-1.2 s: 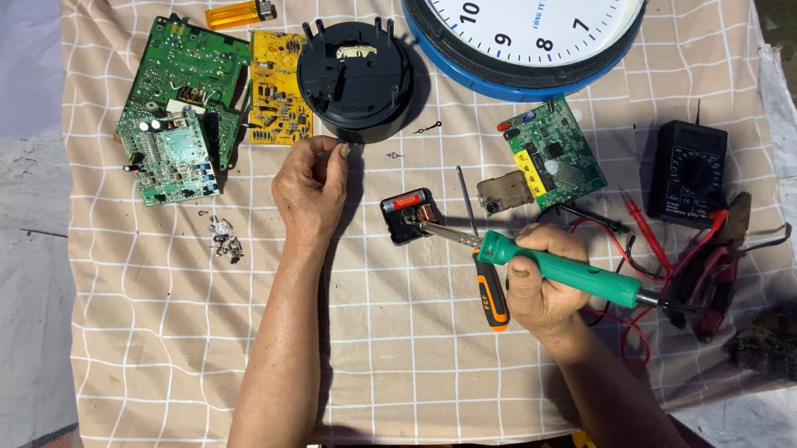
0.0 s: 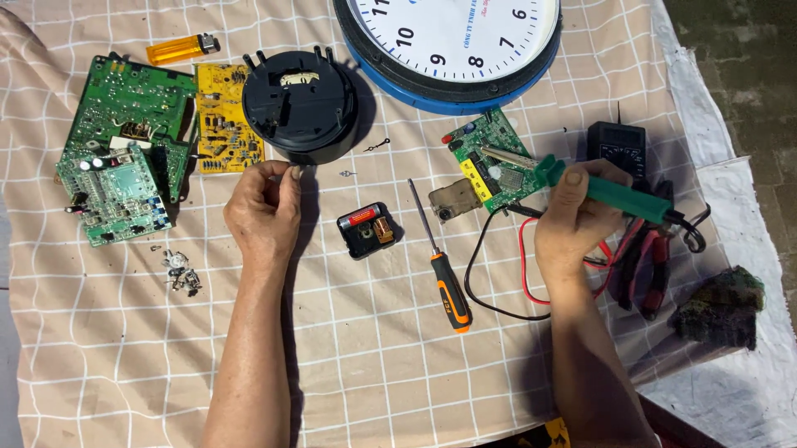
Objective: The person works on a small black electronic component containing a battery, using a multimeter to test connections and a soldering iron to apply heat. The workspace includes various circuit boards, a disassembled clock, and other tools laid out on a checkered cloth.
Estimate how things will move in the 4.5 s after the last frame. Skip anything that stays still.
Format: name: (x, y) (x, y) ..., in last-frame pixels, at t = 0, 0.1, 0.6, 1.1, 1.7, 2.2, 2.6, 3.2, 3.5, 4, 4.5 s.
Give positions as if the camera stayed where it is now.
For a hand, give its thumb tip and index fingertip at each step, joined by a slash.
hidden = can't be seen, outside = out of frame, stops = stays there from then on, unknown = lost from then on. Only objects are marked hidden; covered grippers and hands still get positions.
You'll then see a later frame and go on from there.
green soldering iron: (590, 187) (586, 186) (578, 183) (583, 214) (507, 260) (498, 262) (497, 261) (498, 260) (572, 221) (576, 182) (572, 181)
right hand: (582, 167)/(570, 180) (575, 164)/(564, 179) (565, 161)/(558, 176) (567, 200)/(555, 206) (485, 262)/(492, 240) (476, 263)/(482, 243) (472, 263)/(481, 243) (474, 259)/(482, 241) (563, 214)/(559, 207) (563, 166)/(555, 178) (556, 162)/(553, 172)

